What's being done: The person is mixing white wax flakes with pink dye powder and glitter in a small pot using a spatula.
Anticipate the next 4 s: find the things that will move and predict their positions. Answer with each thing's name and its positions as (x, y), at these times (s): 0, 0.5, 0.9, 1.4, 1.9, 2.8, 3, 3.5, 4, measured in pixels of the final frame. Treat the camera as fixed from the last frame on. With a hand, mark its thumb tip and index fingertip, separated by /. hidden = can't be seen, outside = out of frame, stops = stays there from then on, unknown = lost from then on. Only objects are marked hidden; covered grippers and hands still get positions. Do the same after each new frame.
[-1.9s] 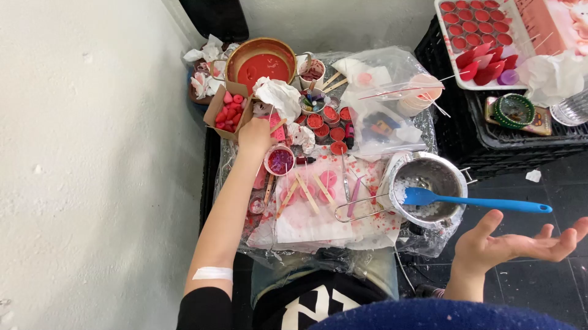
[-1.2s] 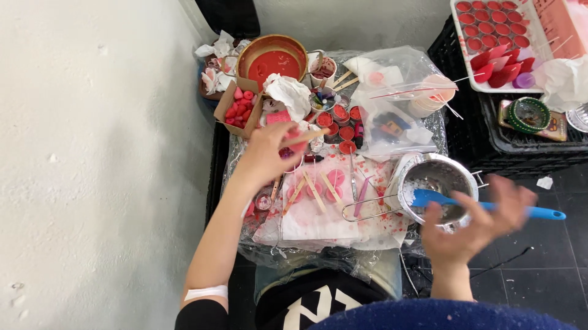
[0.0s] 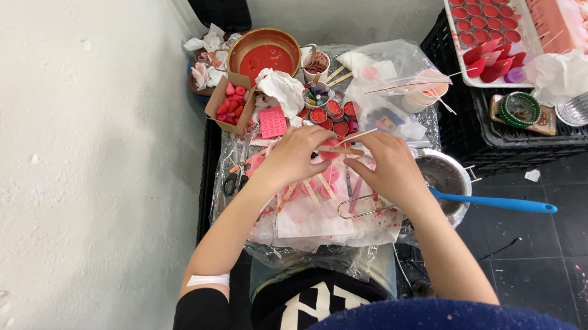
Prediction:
small pink candle mold with wooden wick holder: (331, 149) (322, 136) (284, 196) (299, 222) (301, 223) (297, 224) (295, 224) (299, 219) (301, 216)
steel melting pot with wire handle: (439, 185) (439, 185) (439, 185) (439, 185) (429, 193) (430, 191) (432, 189) (434, 187) (436, 187)
blue silicone spatula: (482, 201) (482, 201) (482, 201) (482, 201) (482, 201) (470, 181) (472, 181) (463, 157) (452, 147)
left hand: (328, 166)/(332, 136) (319, 150)/(322, 123) (283, 209)/(281, 185) (298, 234)/(297, 213) (305, 234)/(305, 222) (300, 235)/(296, 220) (300, 235)/(295, 218) (297, 234)/(295, 209) (301, 231)/(296, 206)
right hand: (347, 164)/(350, 142) (348, 155)/(353, 132) (362, 176)/(366, 151) (363, 194)/(366, 170) (352, 216)/(349, 206) (374, 234)/(373, 227) (395, 202)/(405, 190) (410, 219)/(411, 205) (427, 210)/(434, 199)

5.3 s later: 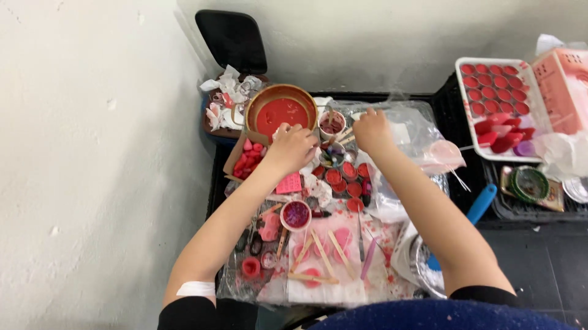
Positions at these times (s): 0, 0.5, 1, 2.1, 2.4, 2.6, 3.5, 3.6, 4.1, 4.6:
pair of wooden craft sticks: (347, 138) (342, 141) (347, 134) (379, 240) (383, 243) (378, 253) (376, 251) (373, 248) (369, 239) (362, 236)
left hand: (313, 149)/(310, 146) (314, 149)/(311, 145) (321, 154)/(319, 148) (360, 231)/(357, 224) (364, 242)/(360, 236) (368, 256)/(365, 239) (359, 230)/(355, 226) (359, 228)/(356, 224) (355, 228)/(350, 223) (349, 221)/(344, 219)
right hand: (359, 132)/(361, 131) (354, 133)/(355, 136) (355, 142)/(360, 136) (384, 259)/(391, 257) (386, 264)/(394, 260) (378, 264)/(384, 261) (380, 270)/(385, 266) (377, 267)/(384, 262) (374, 257)/(380, 254) (368, 255)/(375, 252)

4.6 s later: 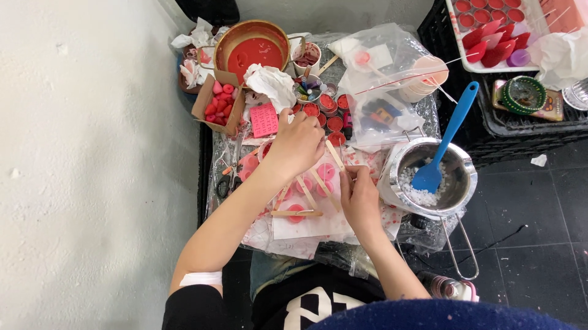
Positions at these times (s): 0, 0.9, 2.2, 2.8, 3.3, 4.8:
pair of wooden craft sticks: (334, 155) (335, 155) (335, 163) (334, 169) (331, 171) (326, 167)
left hand: (320, 142)/(316, 141) (321, 145)/(317, 142) (332, 146)/(324, 144) (341, 152)/(334, 146) (336, 151)/(330, 145) (445, 240)/(442, 242)
right hand: (342, 174)/(349, 171) (343, 174)/(349, 170) (338, 170)/(345, 166) (329, 175)/(335, 169) (337, 174)/(340, 168) (440, 115)/(450, 110)

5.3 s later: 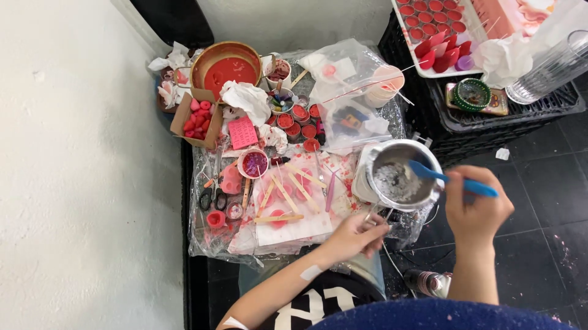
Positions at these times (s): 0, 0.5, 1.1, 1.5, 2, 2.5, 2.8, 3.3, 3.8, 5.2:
blue silicone spatula: (451, 180) (457, 190) (455, 183) (440, 186) (442, 181) (442, 181) (442, 181) (446, 187) (447, 187) (440, 188)
left hand: (384, 225)/(387, 234) (365, 220)/(366, 196) (361, 211)/(362, 181) (356, 207)/(357, 180) (353, 207)/(354, 177) (357, 215)/(355, 181) (366, 179)/(367, 168) (345, 167)/(345, 165) (344, 157)/(345, 150) (364, 217)/(354, 189)
right hand: (447, 171)/(447, 176) (470, 163)/(456, 183) (482, 172)/(459, 184) (436, 199)/(447, 193) (379, 223)/(397, 228) (389, 231)/(395, 234) (426, 238)/(435, 234) (451, 205)/(457, 190) (454, 201)/(451, 192) (450, 206)/(455, 202)

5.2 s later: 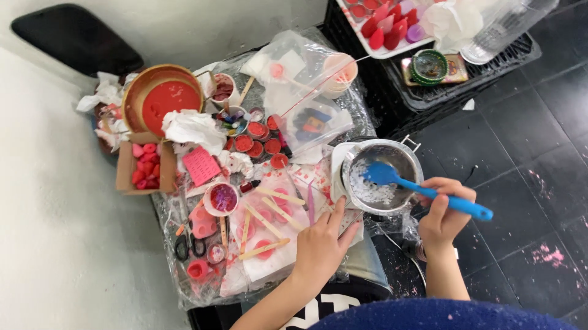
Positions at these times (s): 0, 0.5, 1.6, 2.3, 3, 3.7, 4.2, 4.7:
blue silicone spatula: (427, 192) (421, 180) (427, 174) (427, 173) (426, 173) (426, 173) (442, 186) (436, 192)
left hand: (355, 225)/(340, 198) (358, 256)/(333, 219) (276, 248)/(270, 243) (279, 258)/(270, 245) (370, 253)/(344, 220) (358, 238)/(344, 206) stops
right hand: (439, 200)/(443, 193) (426, 176)/(434, 165) (425, 180)/(438, 167) (425, 182)/(438, 168) (373, 216)/(392, 217) (447, 189)/(454, 174) (456, 188)/(460, 177) (449, 184)/(447, 184)

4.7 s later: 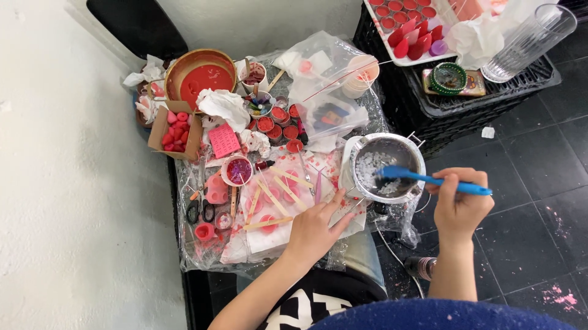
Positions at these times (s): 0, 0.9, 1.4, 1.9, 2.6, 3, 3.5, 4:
blue silicone spatula: (434, 181) (415, 173) (434, 169) (432, 193) (421, 161) (425, 165) (431, 180) (439, 170)
right hand: (446, 174)/(445, 175) (437, 165)/(433, 164) (447, 163)/(445, 160) (446, 178)/(439, 183) (432, 161)/(433, 154) (424, 161)/(427, 158) (437, 168)/(434, 170) (442, 153)/(433, 163)

